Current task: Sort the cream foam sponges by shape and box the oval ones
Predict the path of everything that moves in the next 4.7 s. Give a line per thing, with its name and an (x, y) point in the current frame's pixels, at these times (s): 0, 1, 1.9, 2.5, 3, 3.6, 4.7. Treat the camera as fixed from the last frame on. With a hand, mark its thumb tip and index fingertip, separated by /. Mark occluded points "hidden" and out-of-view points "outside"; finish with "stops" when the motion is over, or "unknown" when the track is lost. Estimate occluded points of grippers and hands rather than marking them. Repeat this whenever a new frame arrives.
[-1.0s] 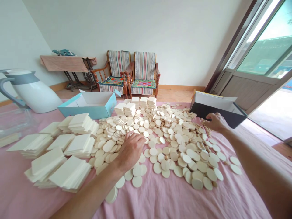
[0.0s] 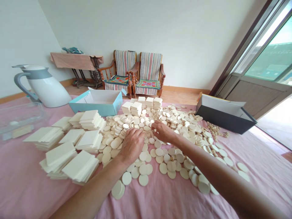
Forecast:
left hand: (144, 138)/(147, 137) (145, 137)/(148, 135) (148, 140)/(152, 137) (147, 139)/(152, 133) (150, 144)/(152, 131) (146, 141)/(150, 138) (146, 141)/(151, 136)
right hand: (157, 130)/(154, 131) (183, 149)/(183, 128) (170, 136)/(170, 129) (157, 128)/(154, 124) (154, 136)/(149, 132) (176, 131)/(172, 129) (166, 130)/(164, 130)

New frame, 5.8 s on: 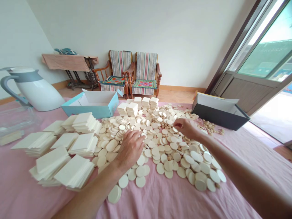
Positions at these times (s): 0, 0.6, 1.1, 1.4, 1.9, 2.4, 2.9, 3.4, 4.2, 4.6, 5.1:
left hand: (143, 142)/(147, 139) (143, 141)/(146, 138) (143, 142)/(146, 138) (143, 142)/(146, 138) (143, 141)/(147, 137) (143, 142)/(147, 137) (143, 142)/(147, 138) (143, 141)/(147, 131) (142, 140)/(146, 137) (153, 148)/(157, 147) (192, 204)/(197, 182)
right hand: (177, 126)/(175, 128) (165, 131)/(160, 132) (170, 138)/(162, 136) (170, 138)/(163, 138) (167, 139)/(162, 140) (203, 122)/(205, 123) (167, 124)/(166, 115) (151, 135)/(145, 126) (165, 134)/(160, 133) (172, 157)/(171, 163) (186, 145)/(185, 144)

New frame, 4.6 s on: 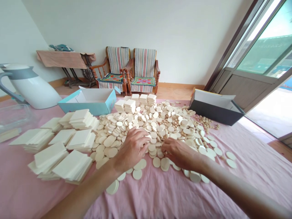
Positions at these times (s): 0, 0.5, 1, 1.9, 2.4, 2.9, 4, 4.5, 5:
left hand: (149, 143)/(153, 142) (185, 194)/(190, 174) (186, 176)/(188, 165) (144, 138)/(146, 132) (142, 137)/(142, 132) (135, 134)/(136, 131) (134, 133)/(135, 132) (129, 131)/(132, 128) (129, 132)/(132, 130)
right hand: (168, 152)/(167, 157) (181, 139)/(180, 139) (188, 138)/(190, 141) (166, 158)/(165, 154) (179, 148)/(180, 150) (175, 150)/(174, 151) (210, 123)/(211, 123) (188, 124)/(188, 127) (169, 149)/(169, 151)

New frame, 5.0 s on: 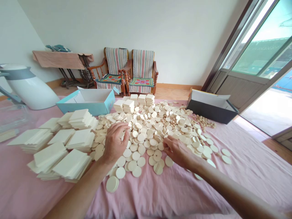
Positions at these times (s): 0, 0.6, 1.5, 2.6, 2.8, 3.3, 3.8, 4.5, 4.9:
left hand: (128, 131)/(131, 129) (128, 131)/(131, 129) (133, 133)/(136, 132) (137, 139)/(142, 135) (137, 138)/(142, 135) (136, 138)/(140, 135) (136, 137)/(140, 135) (142, 146)/(147, 138) (138, 139)/(141, 136)
right hand: (167, 147)/(167, 149) (176, 139)/(175, 144) (183, 122)/(180, 123) (153, 118)/(151, 119) (152, 118)/(150, 118) (151, 118)/(151, 118) (203, 119)/(204, 121) (156, 137)/(151, 136) (169, 138)/(164, 139)

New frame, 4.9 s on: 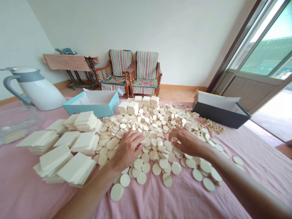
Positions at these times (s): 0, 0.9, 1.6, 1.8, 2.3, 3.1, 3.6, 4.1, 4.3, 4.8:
handful of small tan foam pieces: hidden hidden hidden hidden hidden (159, 143) (182, 130) (217, 121) hidden hidden
left hand: (143, 143)/(147, 139) (141, 141)/(144, 135) (154, 145)/(156, 148) (154, 144)/(155, 148) (153, 144)/(155, 146) (157, 137)/(160, 135) (151, 134)/(155, 130) (149, 132)/(152, 128) (149, 133)/(153, 129) (172, 169)/(171, 160)
right hand: (175, 142)/(170, 144) (158, 130)/(156, 133) (164, 144)/(162, 147) (164, 136)/(161, 138) (157, 136)/(155, 136) (155, 134)/(157, 136) (180, 124)/(180, 123) (222, 112)/(217, 115) (221, 111)/(215, 114) (175, 144)/(173, 136)

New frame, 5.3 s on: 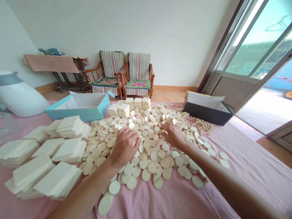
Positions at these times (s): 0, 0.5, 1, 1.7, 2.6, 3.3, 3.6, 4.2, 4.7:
left hand: (140, 138)/(140, 140) (138, 137)/(139, 139) (139, 137)/(140, 139) (137, 137)/(138, 138) (135, 136)/(138, 135) (135, 136)/(138, 135) (136, 136)/(139, 135) (134, 136)/(138, 136) (135, 136)/(138, 133)
right hand: (162, 132)/(160, 132) (166, 127)/(164, 124) (189, 117)/(190, 115) (151, 123)/(146, 121) (154, 129)/(150, 128) (180, 117)/(180, 116) (198, 123)/(200, 124) (144, 118)/(147, 107) (134, 131)/(129, 126)

